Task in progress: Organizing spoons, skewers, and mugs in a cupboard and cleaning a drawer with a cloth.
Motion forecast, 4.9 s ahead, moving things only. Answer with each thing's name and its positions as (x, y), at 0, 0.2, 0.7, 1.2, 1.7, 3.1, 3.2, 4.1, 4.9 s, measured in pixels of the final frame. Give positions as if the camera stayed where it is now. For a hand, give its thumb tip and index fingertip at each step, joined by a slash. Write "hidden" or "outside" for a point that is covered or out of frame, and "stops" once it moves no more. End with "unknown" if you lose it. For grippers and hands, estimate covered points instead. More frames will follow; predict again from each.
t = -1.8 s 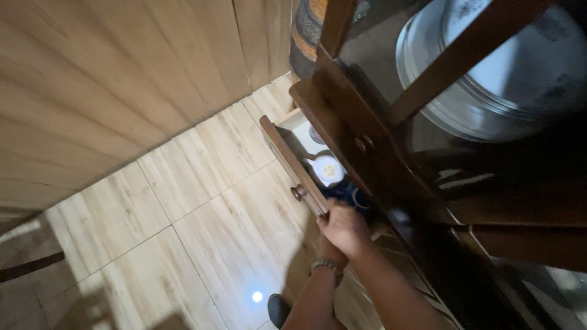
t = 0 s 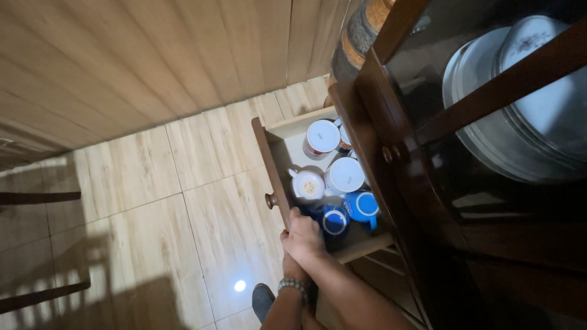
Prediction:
wooden drawer: (321, 188) (318, 190) (315, 188) (310, 190) (311, 189) hidden hidden hidden (310, 198)
round dark blue mug with yellow lines: (332, 221) (332, 221) (332, 221) (332, 221) (294, 233) outside outside outside outside
bright blue mug: (362, 206) (362, 206) (362, 206) (362, 206) (362, 206) hidden hidden hidden (331, 224)
left hand: (315, 245)/(307, 231) (310, 249)/(299, 232) (306, 249)/(288, 230) (297, 252)/(284, 233) (291, 265)/(258, 242) outside outside outside (299, 264)/(293, 236)
right hand: (284, 229)/(294, 218) (279, 233)/(289, 221) (272, 234)/(282, 221) (263, 240)/(272, 225) (290, 232)/(294, 218) outside outside outside (325, 223)/(345, 201)

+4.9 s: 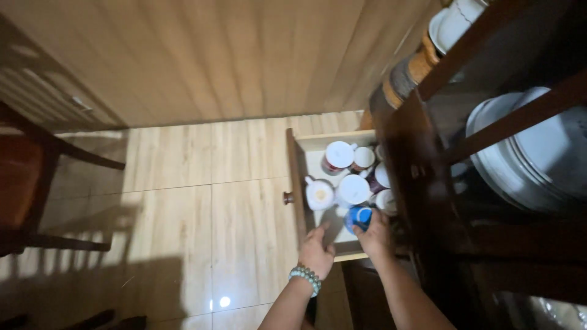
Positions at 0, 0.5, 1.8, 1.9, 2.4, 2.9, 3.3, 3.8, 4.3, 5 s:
bright blue mug: (360, 218) (354, 221) outside outside outside stops
white mug with red print: (353, 190) (353, 190) (353, 190) (353, 190) (353, 190) (353, 190) (353, 190) (351, 189) (341, 204) (256, 207)
left hand: (328, 245)/(326, 221) (327, 245)/(324, 226) outside outside outside (127, 319)/(77, 293) (303, 241)/(289, 206) (327, 234)/(317, 205) (312, 220)/(311, 190) (251, 229)/(251, 234)
right hand: (352, 221)/(371, 206) (353, 234)/(364, 207) outside outside outside (167, 276)/(170, 252) (339, 211)/(353, 193) (342, 205)/(359, 174) (374, 191)/(347, 194) (310, 218)/(308, 178)

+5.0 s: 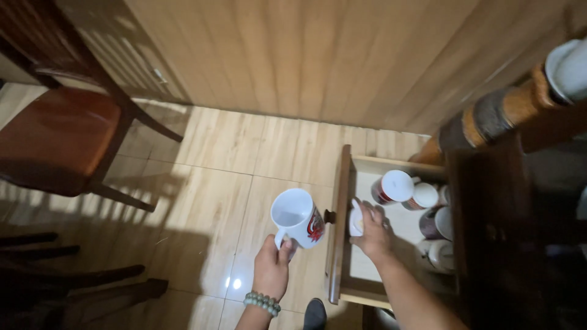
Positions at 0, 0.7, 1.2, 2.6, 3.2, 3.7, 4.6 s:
white mug with red print: (298, 218) (172, 238) outside outside stops
round pale pink mug: (359, 220) (258, 238) outside outside stops
white cup with black figure: (438, 255) (438, 255) (438, 255) (438, 255) (438, 255) (432, 257) (399, 247)
left hand: (288, 240)/(286, 245) (177, 263)/(184, 263) outside outside (209, 266)/(215, 251) (371, 269)/(375, 260) (386, 267)/(351, 228)
right hand: (350, 242)/(358, 199) (283, 232)/(257, 215) outside outside (287, 232)/(291, 224) (410, 266)/(447, 266) (431, 255)/(415, 245)

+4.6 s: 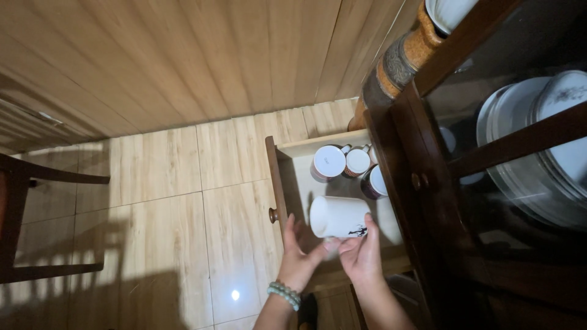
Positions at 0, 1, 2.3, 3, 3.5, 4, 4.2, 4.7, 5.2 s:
white cup with black figure: (339, 217) (288, 233) hidden hidden outside outside stops
dark purple mug with logo: (374, 182) (376, 185) outside hidden outside hidden hidden hidden hidden
left hand: (330, 242)/(290, 215) (307, 246)/(265, 220) unknown
right hand: (366, 216)/(354, 210) (359, 186)/(385, 184) unknown

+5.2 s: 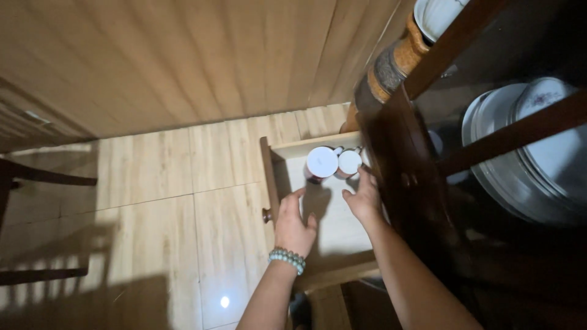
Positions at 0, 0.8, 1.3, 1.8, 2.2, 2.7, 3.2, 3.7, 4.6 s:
black mug with colorful graphics: (321, 163) (323, 167) (310, 177) (146, 260) hidden hidden outside outside hidden
small black and orange checkered mug: (349, 163) (348, 172) (351, 173) (265, 187) outside outside outside outside outside
left hand: (311, 217)/(302, 189) (334, 183)/(306, 153) (325, 188)/(290, 167) (93, 268)/(132, 231) unknown
right hand: (342, 192)/(359, 168) (336, 185)/(360, 157) (336, 177)/(358, 167) (286, 181)/(270, 163) outside outside outside outside outside/(33, 320)

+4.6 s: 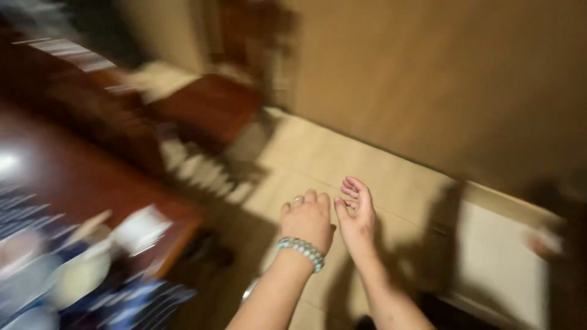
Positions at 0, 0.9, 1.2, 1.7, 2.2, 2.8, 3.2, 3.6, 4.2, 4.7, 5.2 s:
small orange mug with green label: (543, 243) (533, 247) (536, 248) (473, 203) (138, 198) outside outside outside outside outside hidden
gray cloth: outside outside outside outside outside outside outside outside outside (180, 203) (467, 242)
left hand: (331, 226)/(321, 203) (491, 256)/(488, 242) (479, 249)/(479, 237) (458, 207)/(420, 190) (160, 202)/(105, 199) outside outside outside outside (188, 234)/(164, 201) (399, 219)/(384, 210)
right hand: (338, 199)/(349, 179) (545, 254)/(536, 245) (527, 246)/(542, 256) (496, 212)/(477, 199) (214, 190)/(203, 176) outside outside outside outside (178, 204)/(187, 176) (474, 244)/(489, 230)

